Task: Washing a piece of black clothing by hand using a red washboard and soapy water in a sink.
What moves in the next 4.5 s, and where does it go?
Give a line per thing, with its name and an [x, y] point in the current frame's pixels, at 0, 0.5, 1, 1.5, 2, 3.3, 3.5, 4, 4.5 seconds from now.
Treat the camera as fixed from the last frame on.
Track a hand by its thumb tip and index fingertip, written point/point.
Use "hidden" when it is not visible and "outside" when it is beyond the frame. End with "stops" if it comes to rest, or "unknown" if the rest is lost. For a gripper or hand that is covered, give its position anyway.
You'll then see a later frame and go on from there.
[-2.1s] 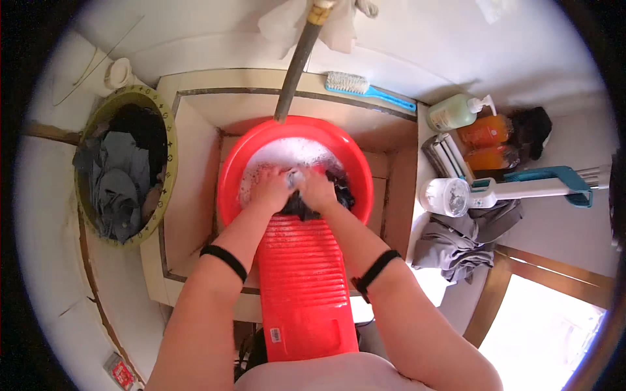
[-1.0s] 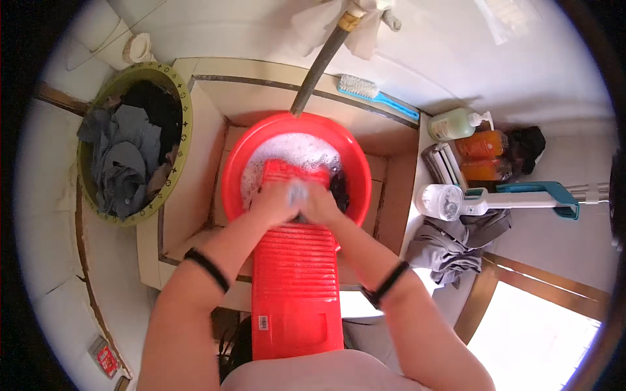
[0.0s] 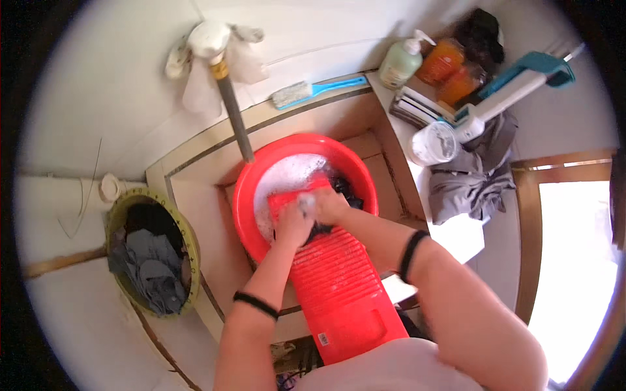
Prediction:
black garment: [313, 215] [312, 211] [307, 214] [307, 212] [300, 208] [320, 168] [299, 177] [319, 188] [331, 254]
left hand: [314, 214]/[306, 206] [308, 214]/[298, 203] [310, 218]/[294, 207] [303, 209]/[290, 200] [298, 208]/[287, 197] [295, 194]/[290, 176] [285, 188]/[276, 182] [323, 239]/[316, 225] [334, 269]/[329, 230]
right hand: [310, 214]/[313, 203] [306, 212]/[309, 202] [307, 213]/[307, 203] [304, 199]/[308, 190] [304, 199]/[306, 187] [334, 196]/[340, 183] [319, 196]/[319, 197] [339, 185]/[341, 176] [341, 270]/[327, 240]

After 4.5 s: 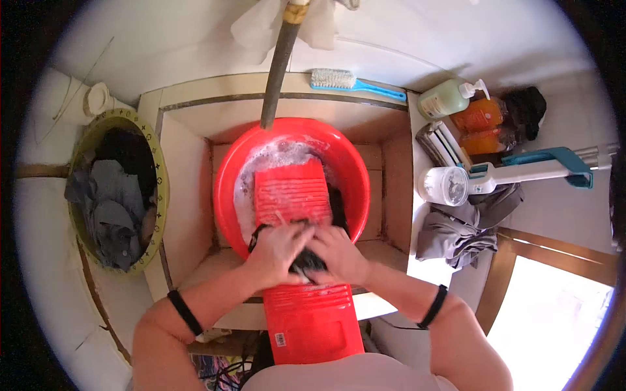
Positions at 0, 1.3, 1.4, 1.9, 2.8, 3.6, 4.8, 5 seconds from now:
black garment: [304, 254] [310, 183] [307, 167] [322, 165] [301, 223] [303, 217] [299, 195] [302, 239]
left hand: [302, 270]/[310, 229] [312, 177]/[299, 171] [304, 162]/[297, 145] [298, 157]/[289, 154] [308, 259]/[305, 210] [303, 232]/[292, 211] [297, 196]/[286, 181] [303, 256]/[294, 234]
right hand: [309, 273]/[305, 238] [311, 176]/[319, 164] [313, 166]/[325, 147] [319, 184]/[320, 185] [310, 244]/[313, 217] [303, 224]/[309, 209] [300, 186]/[304, 181] [309, 247]/[310, 234]

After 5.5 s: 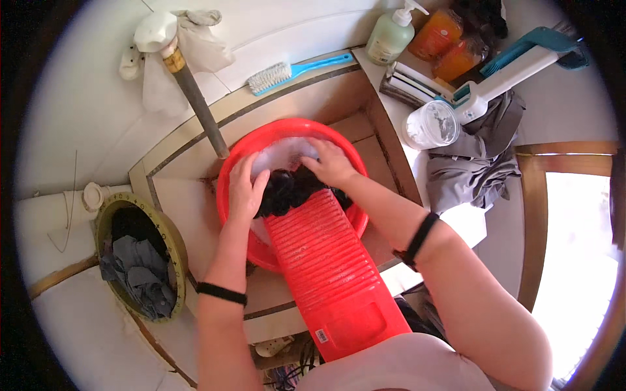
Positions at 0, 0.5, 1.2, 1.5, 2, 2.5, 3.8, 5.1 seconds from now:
black garment: [287, 190] [305, 162] [296, 177] [304, 208] [323, 255] [316, 232] [301, 231] [299, 197]
left hand: [271, 176]/[257, 157] [282, 175]/[281, 153] [283, 167]/[284, 156] [288, 234]/[272, 210] [326, 270]/[311, 237] [310, 244]/[299, 231] [302, 239]/[289, 222] [282, 183]/[278, 177]
right hand: [303, 164]/[309, 143] [317, 177]/[317, 182] [317, 173]/[320, 161] [324, 203]/[324, 183] [328, 268]/[315, 234] [319, 242]/[311, 220] [311, 243]/[303, 220] [327, 173]/[333, 175]

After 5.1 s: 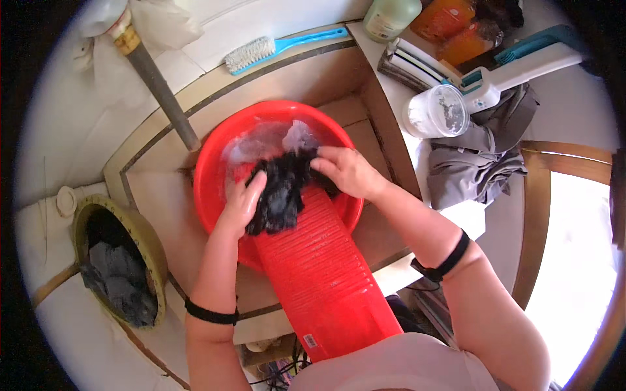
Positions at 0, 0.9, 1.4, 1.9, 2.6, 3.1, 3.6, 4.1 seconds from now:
black garment: [281, 191] [267, 204] [272, 195] [277, 191] [290, 225] [259, 177] [290, 151] [282, 165]
left hand: [261, 176]/[257, 168] [273, 190]/[264, 178] [267, 186]/[252, 174] [268, 179]/[254, 173] [293, 236]/[278, 217] [244, 168]/[226, 146] [269, 154]/[258, 142] [265, 148]/[263, 142]
right hand: [311, 164]/[318, 166] [268, 197]/[273, 174] [263, 188]/[265, 165] [265, 172]/[270, 165] [294, 233]/[293, 216] [264, 160]/[271, 132] [302, 167]/[302, 170] [315, 157]/[315, 149]

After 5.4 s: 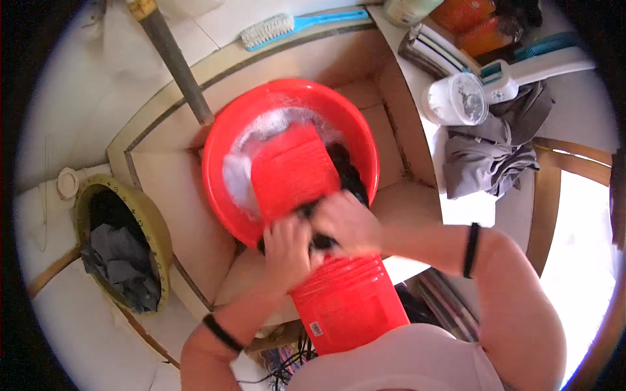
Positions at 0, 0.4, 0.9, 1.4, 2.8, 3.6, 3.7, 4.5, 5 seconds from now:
black garment: [313, 228] [307, 210] [304, 195] [281, 166] [331, 143] [316, 189] [318, 183] [311, 180] [316, 250]
red plastic washboard: [326, 248] [326, 248] [326, 248] [326, 248] [326, 248] [326, 248] [326, 248] [340, 248] [293, 275]
left hand: [315, 229]/[298, 202] [305, 214]/[295, 195] [290, 199]/[279, 186] [273, 158]/[262, 143] [312, 144]/[312, 102] [285, 201]/[284, 159] [275, 194]/[269, 150] [292, 227]/[270, 212] [233, 238]/[246, 225]
right hand: [317, 230]/[310, 205] [308, 219]/[306, 195] [285, 197]/[290, 179] [297, 160]/[300, 137] [331, 187]/[352, 111] [349, 176]/[346, 153] [357, 165]/[353, 143] [350, 166]/[352, 134] unknown

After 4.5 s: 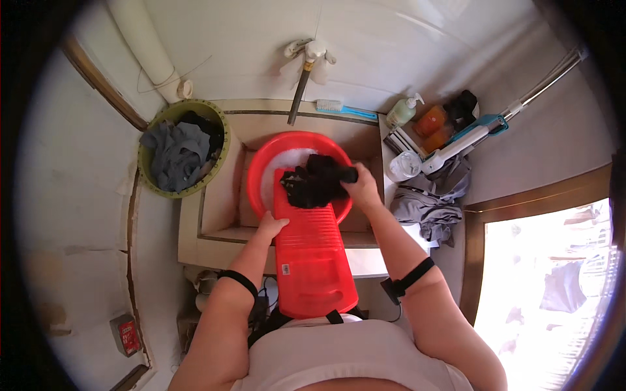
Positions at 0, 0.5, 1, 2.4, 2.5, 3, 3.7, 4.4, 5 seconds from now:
black garment: [315, 182] [334, 138] [301, 191] [295, 176] [306, 184] [323, 195] [304, 145] [300, 198] [340, 145]
red plastic washboard: [310, 242] [279, 228] [205, 145] [223, 130] [220, 127] [218, 132] [224, 131] [207, 149] [302, 225]
left hand: [284, 220]/[272, 208] [251, 196]/[260, 198] [211, 181]/[225, 177] [223, 168]/[234, 167] [227, 170]/[238, 168] [225, 181]/[238, 174] [224, 170]/[234, 169] [221, 184]/[236, 178] [266, 196]/[270, 188]
right hand: [338, 181]/[345, 166] [360, 101]/[369, 85] [311, 209]/[309, 190] [304, 188]/[299, 176] [294, 216]/[289, 206] [305, 229]/[302, 223] [346, 106]/[343, 90] [325, 207]/[324, 201] [358, 119]/[355, 112]

